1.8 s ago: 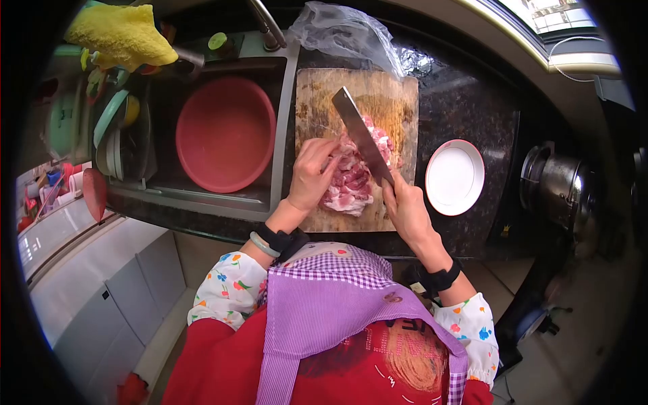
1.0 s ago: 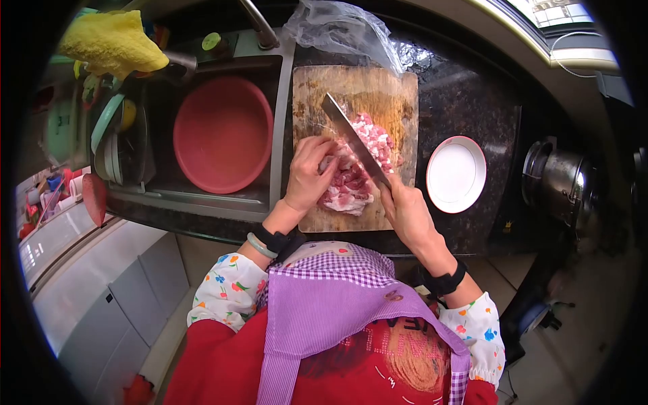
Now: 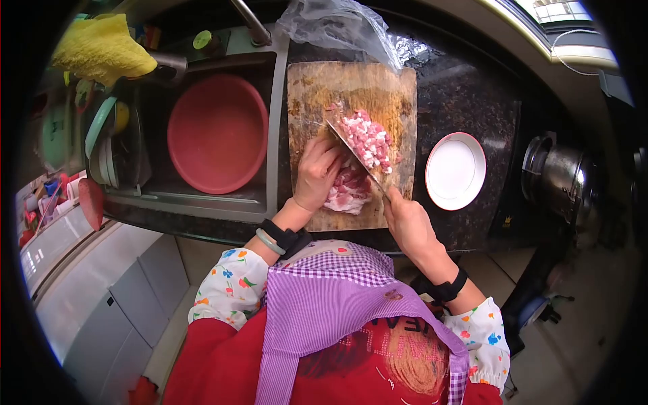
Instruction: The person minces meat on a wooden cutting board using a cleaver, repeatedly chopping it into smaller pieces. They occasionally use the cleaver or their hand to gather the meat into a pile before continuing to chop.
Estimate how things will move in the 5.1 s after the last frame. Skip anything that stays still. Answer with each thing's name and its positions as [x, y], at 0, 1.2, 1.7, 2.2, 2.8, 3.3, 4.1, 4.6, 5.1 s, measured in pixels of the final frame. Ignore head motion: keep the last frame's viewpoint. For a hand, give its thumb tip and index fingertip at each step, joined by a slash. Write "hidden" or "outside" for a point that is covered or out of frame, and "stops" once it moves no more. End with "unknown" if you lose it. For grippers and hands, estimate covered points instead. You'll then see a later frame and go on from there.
steel cleaver: [358, 159] [337, 97] [357, 151] [347, 147] [355, 151] [331, 102] [325, 94] [363, 135] [361, 160]
left hand: [339, 158]/[342, 149] [336, 161]/[342, 151] [327, 158]/[322, 142] [339, 161]/[345, 148] [334, 163]/[332, 149] [338, 162]/[341, 152] [339, 163]/[341, 152] [350, 198]/[357, 177] [342, 176]/[335, 152]
right hand: [386, 204]/[391, 202] [356, 137]/[357, 129] [388, 198]/[394, 197] [375, 194]/[378, 189] [386, 199]/[391, 197] [353, 146]/[354, 140] [352, 137]/[357, 137] [389, 173]/[390, 166] [389, 207]/[390, 197]

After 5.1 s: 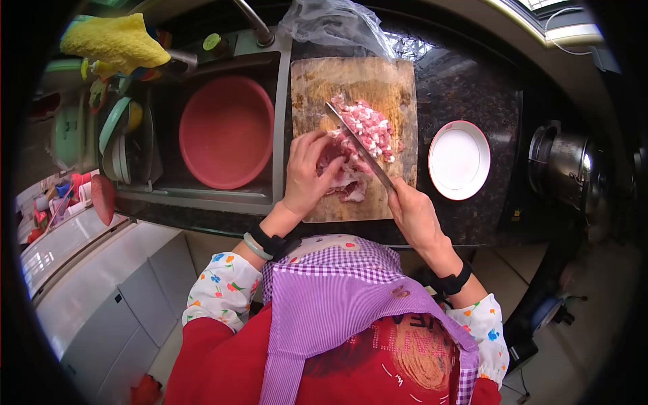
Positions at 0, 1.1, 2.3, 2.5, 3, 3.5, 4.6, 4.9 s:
steel cleaver: [361, 148] [356, 151] [328, 111] [364, 115] [377, 120] [371, 123] [358, 141] [335, 113]
left hand: [344, 164]/[336, 140] [339, 150]/[337, 138] [343, 156]/[344, 145] [337, 148]/[335, 138] [339, 127]/[340, 120] [347, 164]/[357, 149] [344, 150]/[346, 138] [348, 157]/[352, 145]
right hand: [391, 193]/[392, 183] [390, 193]/[397, 191] [359, 151]/[365, 149] [381, 152]/[378, 153] [389, 158]/[391, 169] [389, 166]/[391, 158] [385, 187]/[391, 183] [366, 159]/[370, 156]

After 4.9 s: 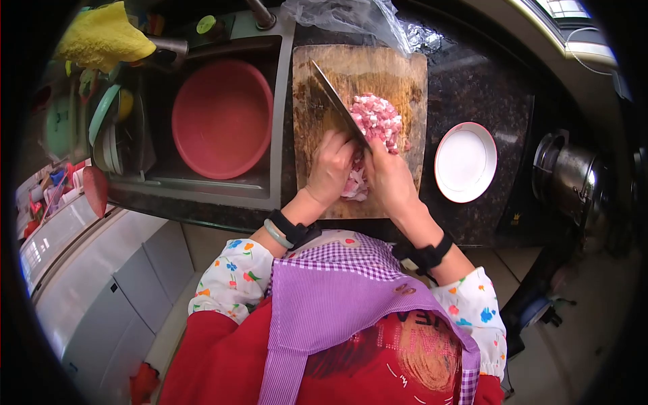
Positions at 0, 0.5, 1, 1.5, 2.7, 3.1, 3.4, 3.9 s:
steel cleaver: [340, 105] [362, 134] [348, 95] [353, 144] [355, 118] [361, 158] [330, 105] [351, 156]
left hand: [351, 153]/[356, 142] [341, 153]/[342, 138] [348, 155]/[350, 143] [340, 150]/[342, 139] [340, 159]/[333, 140] [340, 155]/[342, 144] [342, 158]/[344, 146] [336, 160]/[338, 148]
right hand: [371, 158]/[375, 155] [390, 183]/[397, 180] [368, 140]/[373, 138] [385, 194]/[388, 189] [384, 165]/[388, 161] [395, 201]/[400, 197] [363, 152]/[366, 148] [388, 199]/[394, 194]

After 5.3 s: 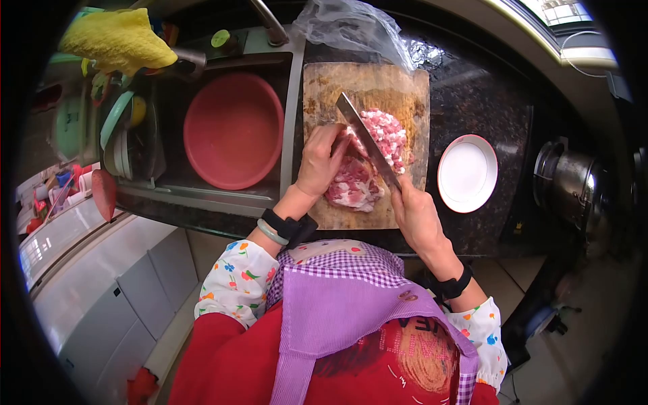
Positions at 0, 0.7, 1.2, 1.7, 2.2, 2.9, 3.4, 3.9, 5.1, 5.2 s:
steel cleaver: [369, 142] [345, 95] [365, 143] [357, 110] [363, 152] [366, 157] [358, 121] [370, 161] [380, 145] [381, 151]
slab of sliced raw pork: [352, 183] [353, 182] [355, 184] [357, 184] [356, 186] [356, 186] [358, 186] [357, 187] [361, 182] [356, 171]
left hand: [345, 140]/[344, 128] [343, 143]/[347, 132] [344, 143]/[348, 134] [346, 152]/[353, 140] [346, 152]/[351, 145] [346, 160]/[348, 151] [349, 160]/[350, 151] [350, 162]/[352, 154] [359, 203]/[371, 175] [353, 187]/[359, 159]
right hand: [394, 191]/[399, 189] [369, 140]/[373, 137] [392, 190]/[398, 186] [377, 154]/[378, 150] [393, 197]/[397, 193] [395, 199]/[402, 198] [380, 164]/[383, 162] [398, 205]/[403, 201] [401, 185]/[402, 170] [403, 192]/[405, 177]

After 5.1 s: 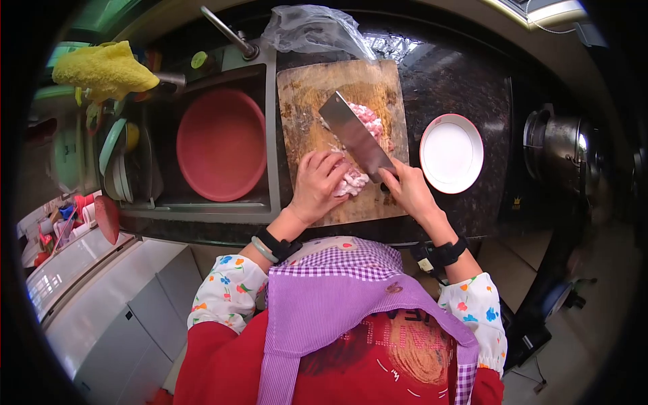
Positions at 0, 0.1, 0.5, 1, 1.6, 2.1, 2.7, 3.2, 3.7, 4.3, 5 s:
steel cleaver: [356, 137] [359, 142] [362, 144] [339, 149] [352, 155] [327, 100] [318, 119] [365, 113] [350, 136] [356, 153] [316, 114]
slab of sliced raw pork: [344, 175] [338, 165] [336, 161] [328, 163] [330, 165] [331, 163] [331, 167] [321, 171] [327, 168] [328, 168] [332, 174]
left hand: [345, 197]/[351, 167] [337, 182]/[338, 153] [340, 177]/[337, 148] [344, 172]/[345, 156] [336, 166]/[324, 139] [340, 172]/[337, 145] [338, 162]/[332, 143] [312, 117]/[309, 102] [335, 156]/[328, 149] [340, 175]/[343, 160] [341, 169]/[342, 155]
right hand: [383, 172]/[382, 158] [386, 179]/[386, 165] [393, 195]/[391, 179] [374, 190]/[375, 185] [385, 197]/[390, 195] [351, 138]/[354, 137] [350, 158]/[353, 157] [380, 159]/[379, 155] [381, 183]/[381, 170] [389, 199]/[387, 185] [346, 158]/[349, 154]

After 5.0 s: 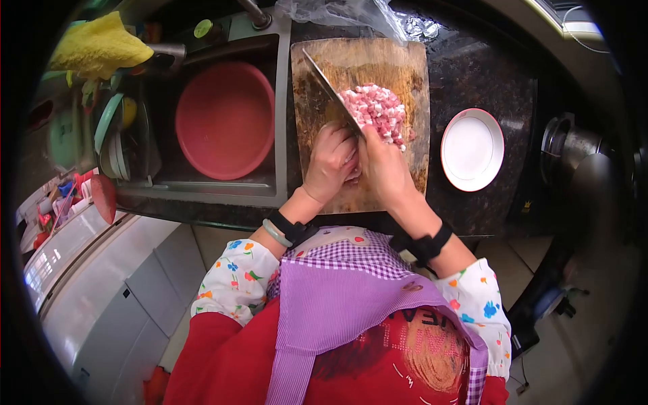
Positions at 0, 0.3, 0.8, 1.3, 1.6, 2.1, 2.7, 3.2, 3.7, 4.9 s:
steel cleaver: [334, 93] [356, 105] [348, 119] [364, 115] [357, 138] [371, 78] [407, 125] [407, 129] [405, 127] [346, 83]
left hand: [357, 155]/[359, 141] [345, 158]/[344, 140] [349, 146]/[346, 130] [338, 145]/[333, 125] [346, 144]/[342, 133] [334, 123]/[334, 115] [336, 96]/[338, 92] [372, 155]/[375, 131] [337, 104]/[327, 78] [356, 144]/[359, 127]
right hand: [364, 145]/[368, 140] [384, 154]/[388, 148] [375, 167]/[379, 162] [393, 167]/[397, 164] [385, 186]/[390, 182] [391, 128]/[394, 119] [418, 177]/[422, 175] [418, 180]/[422, 176] [415, 178]/[419, 176] [368, 137]/[374, 132]

